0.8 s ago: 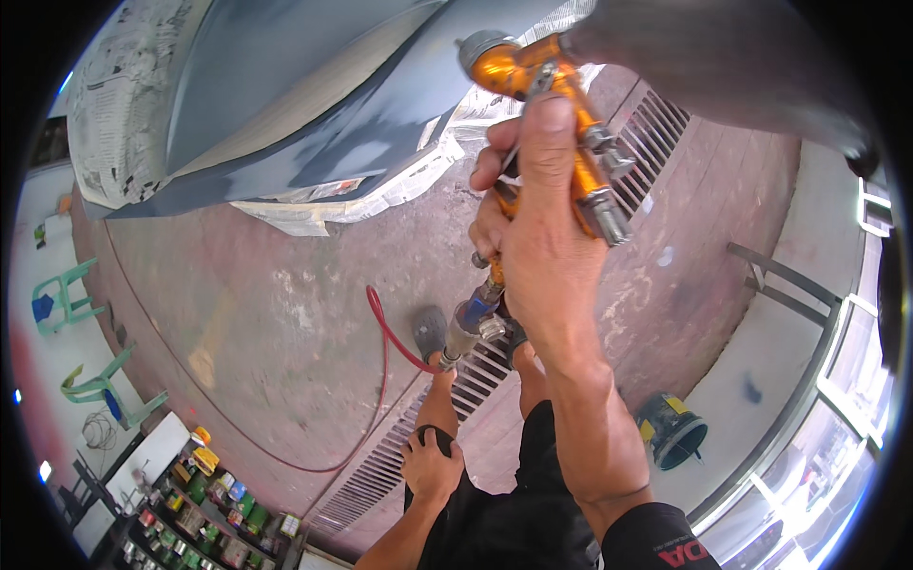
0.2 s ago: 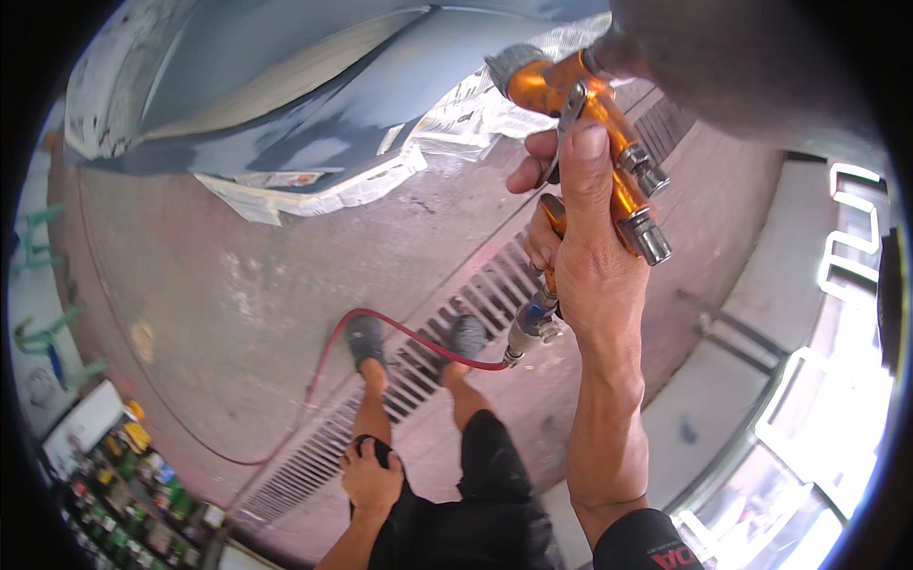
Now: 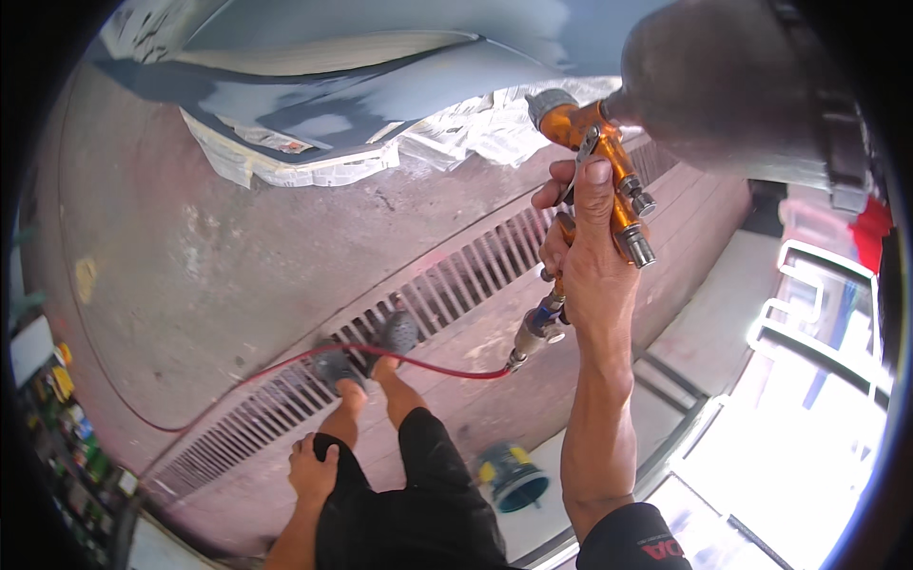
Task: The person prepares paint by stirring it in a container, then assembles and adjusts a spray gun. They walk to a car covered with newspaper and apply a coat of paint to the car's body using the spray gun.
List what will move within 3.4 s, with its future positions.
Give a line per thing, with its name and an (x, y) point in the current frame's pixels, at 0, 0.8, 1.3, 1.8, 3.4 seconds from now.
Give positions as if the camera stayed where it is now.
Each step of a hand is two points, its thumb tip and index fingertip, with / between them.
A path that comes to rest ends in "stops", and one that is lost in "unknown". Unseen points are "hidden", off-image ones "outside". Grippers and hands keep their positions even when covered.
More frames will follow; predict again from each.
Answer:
orange spray gun with gray cup: (596, 133) (539, 100) (475, 128) (430, 89) (355, 133)
left hand: (335, 451)/(311, 435) (403, 456)/(377, 443) (405, 459)/(382, 452) (395, 464)/(377, 459) (373, 466)/(358, 456)
right hand: (586, 151)/(546, 173) (535, 123)/(528, 128) (479, 157)/(470, 171) (419, 115)/(422, 163) (343, 165)/(355, 201)

